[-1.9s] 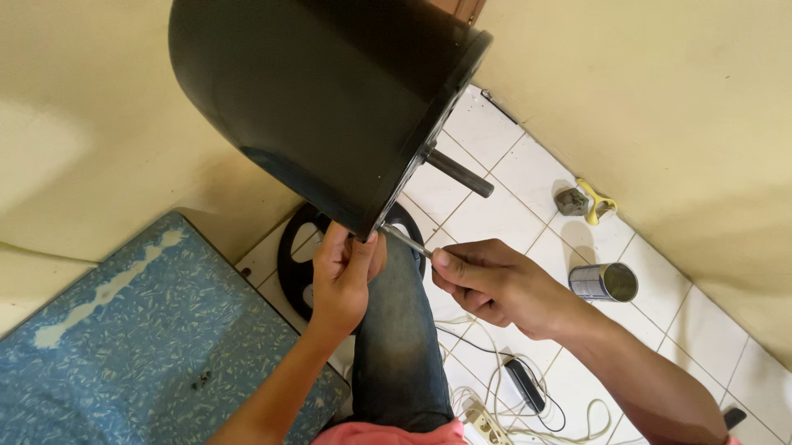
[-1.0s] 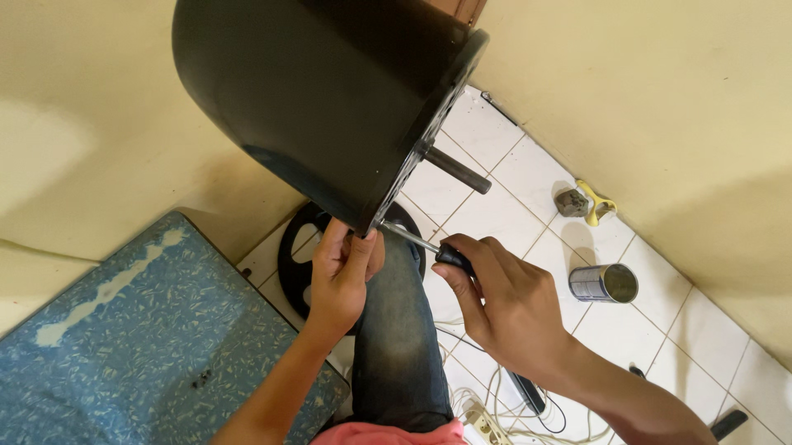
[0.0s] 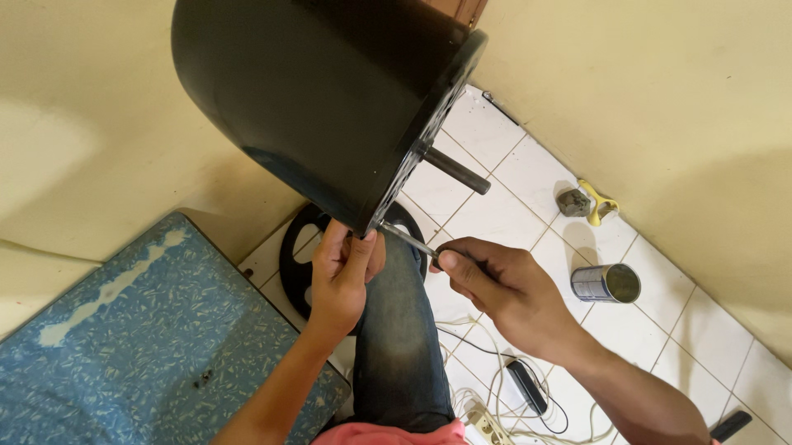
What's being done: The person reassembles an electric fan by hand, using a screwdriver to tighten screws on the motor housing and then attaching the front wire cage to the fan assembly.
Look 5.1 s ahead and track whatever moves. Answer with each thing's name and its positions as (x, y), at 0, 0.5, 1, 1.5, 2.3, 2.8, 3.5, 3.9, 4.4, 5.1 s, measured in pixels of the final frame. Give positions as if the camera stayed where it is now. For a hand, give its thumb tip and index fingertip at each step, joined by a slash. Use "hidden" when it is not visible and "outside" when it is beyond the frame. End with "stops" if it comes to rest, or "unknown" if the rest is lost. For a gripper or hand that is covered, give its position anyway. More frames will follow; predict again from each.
black pedestal fan motor housing: (323, 99) (326, 100) (329, 98) (332, 100) (353, 81) (381, 73) (384, 62) (386, 59) (388, 59) (370, 62)
black-handled screwdriver: (441, 257) (444, 261) (446, 264) (447, 265) (448, 245) (494, 186) (495, 131) (514, 127) (498, 144) (458, 152)
left hand: (370, 229)/(386, 205) (373, 230)/(388, 205) (374, 231)/(391, 210) (375, 231)/(390, 208) (354, 217)/(374, 200) (330, 197)/(343, 211) (349, 137)/(277, 44) (353, 106)/(317, 23) (367, 131)/(306, 29) (355, 153)/(256, 33)
right hand: (446, 255)/(433, 272) (452, 245)/(444, 280) (456, 241)/(447, 283) (451, 236)/(445, 284) (445, 243)/(434, 257) (471, 180)/(472, 191) (450, 111)/(476, 23) (438, 113)/(471, 31) (440, 112)/(477, 42) (406, 139)/(465, 52)

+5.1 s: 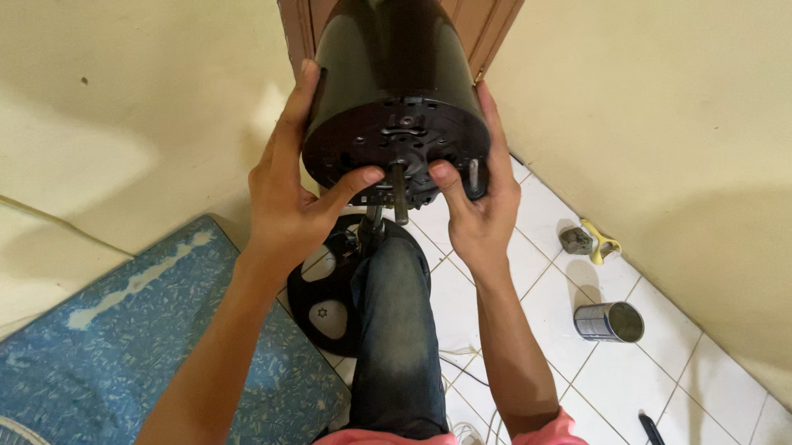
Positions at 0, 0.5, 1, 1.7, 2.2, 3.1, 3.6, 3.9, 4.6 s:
black pedestal fan motor housing: (395, 99) (406, 96) (398, 96) (405, 134) stops
black-handled screwdriver: (474, 180) (460, 206) (457, 213) (385, 361) outside outside (271, 418) (270, 401) (268, 369)
left hand: (382, 175)/(311, 71) (393, 191)/(311, 73) (378, 194)/(293, 92) (276, 385)/(256, 342) outside outside/(209, 442) (235, 429)/(216, 413) (239, 409)/(219, 393) (249, 372)/(234, 360)
right hand: (429, 166)/(483, 96) (416, 188)/(482, 120) (407, 190)/(469, 128) (380, 342)/(364, 307) outside/(266, 418) outside/(225, 426) (255, 407)/(244, 395) (257, 390)/(247, 379) (260, 363)/(243, 351)

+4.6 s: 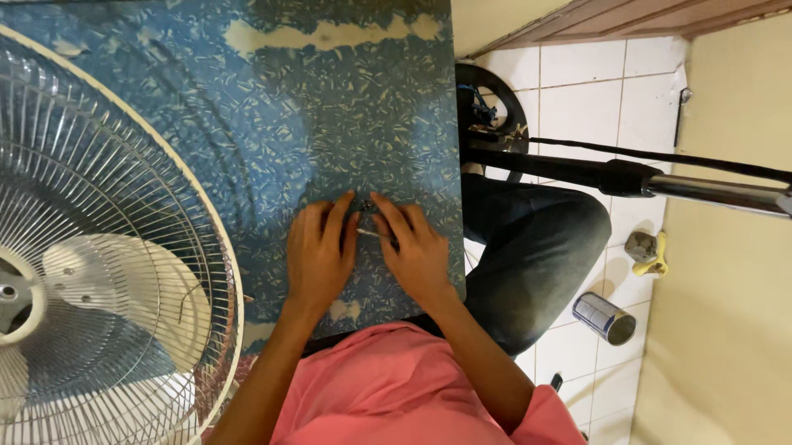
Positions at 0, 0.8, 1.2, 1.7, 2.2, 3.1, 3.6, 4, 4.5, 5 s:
black-handled screwdriver: (390, 239) (390, 236) (414, 246) (507, 308) (590, 374) (726, 416) outside outside outside outside
small metal screw: hidden (365, 209) (388, 221) (468, 286) (547, 338) (701, 354) outside outside outside outside
left hand: (355, 218)/(349, 193) (353, 212)/(349, 198) (343, 215)/(339, 201) (449, 294)/(459, 280) (537, 341)/(538, 339) outside unknown
right hand: (377, 220)/(374, 195) (373, 215)/(377, 204) (396, 235)/(395, 215) (459, 287)/(472, 280) (538, 345)/(556, 340) (696, 362)/(714, 358) outside outside outside outside

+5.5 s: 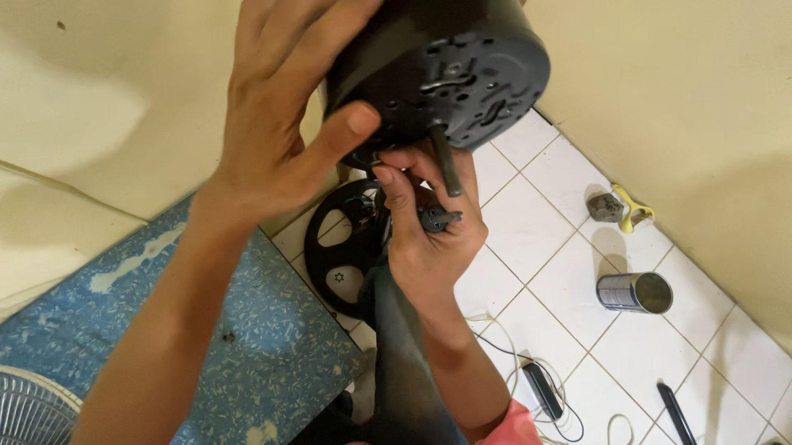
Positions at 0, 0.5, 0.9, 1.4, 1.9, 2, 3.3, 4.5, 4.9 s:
black pedestal fan motor housing: (436, 72) (393, 78) (372, 74) (379, 74) (384, 74) (387, 73) (418, 71) (437, 53) (435, 54)
black-handled screwdriver: (436, 219) (492, 212) (517, 198) (512, 186) (519, 178) (516, 188) (474, 207) (540, 170) (551, 131)
small metal screw: (375, 159) (447, 152) (467, 135) (464, 122) (466, 116) (467, 117) (422, 162) (539, 88) (537, 45)
left hand: (370, 110)/(362, 13) (331, 78)/(322, 4) (308, 72)/(306, 5) (317, 78)/(316, 7) (327, 81)/(326, 6) (325, 83)/(327, 6) (348, 97)/(337, 8) (378, 134)/outside (370, 87)/outside
right hand: (383, 168)/(394, 156) (447, 158)/(454, 158) (466, 140)/(473, 136) (462, 131)/(475, 132) (464, 123)/(495, 113) (466, 129)/(500, 118) (425, 170)/(433, 161) (543, 99)/(557, 86) (536, 53)/(553, 48)

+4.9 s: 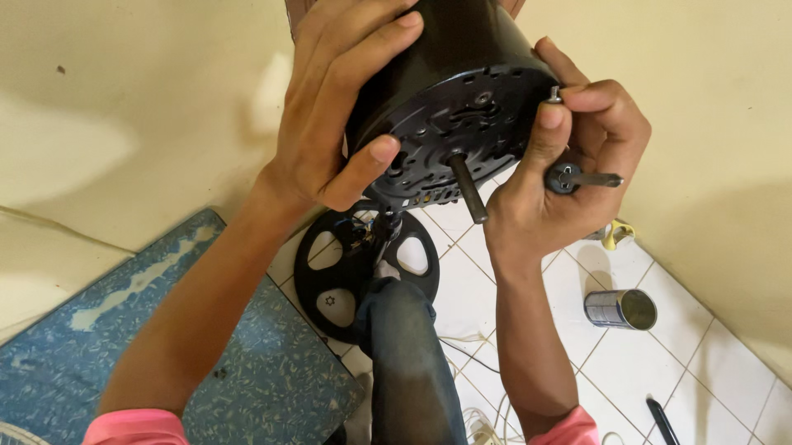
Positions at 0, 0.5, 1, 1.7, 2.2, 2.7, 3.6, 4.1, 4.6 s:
black pedestal fan motor housing: (448, 94) (441, 93) (446, 99) (444, 94) (448, 77) (443, 74) stops
black-handled screwdriver: (569, 178) (560, 160) (549, 199) (516, 248) (457, 235) (453, 232) (448, 236) (439, 245) (442, 249)
small metal screw: (554, 95) (536, 88) (519, 122) (447, 184) (395, 178) (395, 171) stops
left hand: (389, 137)/(402, 25) (393, 123)/(407, 20) (384, 120)/(401, 22) (390, 110)/(397, 9) (402, 113)/(404, 6) (410, 122)/(407, 11) (414, 128)/(408, 20) stops
right hand: (554, 104)/(570, 97) (535, 95)/(549, 94) (521, 126)/(536, 120) (451, 185)/(465, 178) (400, 179)/(404, 167) (402, 171)/(407, 162) (400, 173)/(421, 159) (395, 173)/(417, 167) (393, 179)/(417, 166)

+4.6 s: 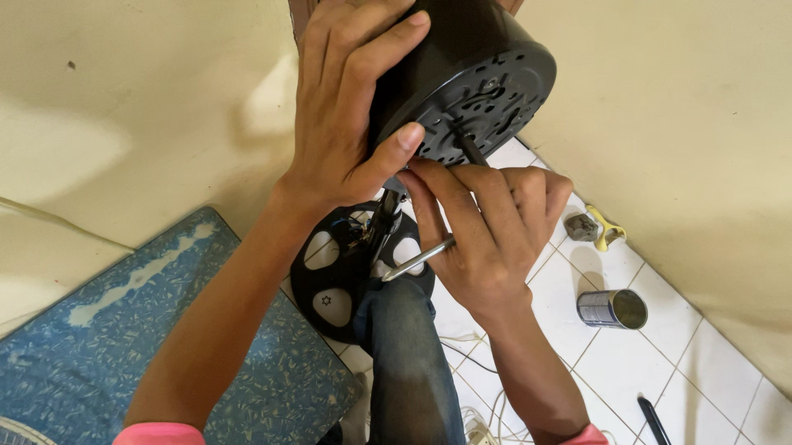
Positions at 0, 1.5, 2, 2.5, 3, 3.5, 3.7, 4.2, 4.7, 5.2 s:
black pedestal fan motor housing: (449, 74) (444, 87) (445, 84) (446, 84) (454, 81) (445, 81) (429, 95) (420, 109) (427, 114) (452, 93)
black-handled screwdriver: (448, 242) (463, 247) (460, 239) (444, 210) (478, 243) (490, 266) (496, 274) (511, 288) (510, 290) (515, 280)
small metal screw: (405, 166) (407, 176) (409, 173) (410, 171) (417, 170) (430, 193) (430, 211) (444, 232) (441, 239) (447, 223)
left hand: (419, 125)/(416, 19) (418, 130)/(412, 25) (421, 130)/(412, 24) (424, 128)/(413, 22) (418, 168)/(410, 26) (425, 187)/(418, 74) (425, 209)/(413, 111) (436, 231)/(426, 142) (436, 237)/(429, 151) (468, 213)/(474, 100)
right hand: (400, 174)/(424, 160) (440, 253)/(458, 221) (438, 239)/(452, 209) (441, 236)/(453, 206) (454, 244)/(468, 214) (475, 269)/(493, 238) (487, 281)/(506, 256) (502, 301)/(526, 275) (508, 302)/(527, 276) (502, 292)/(535, 275)

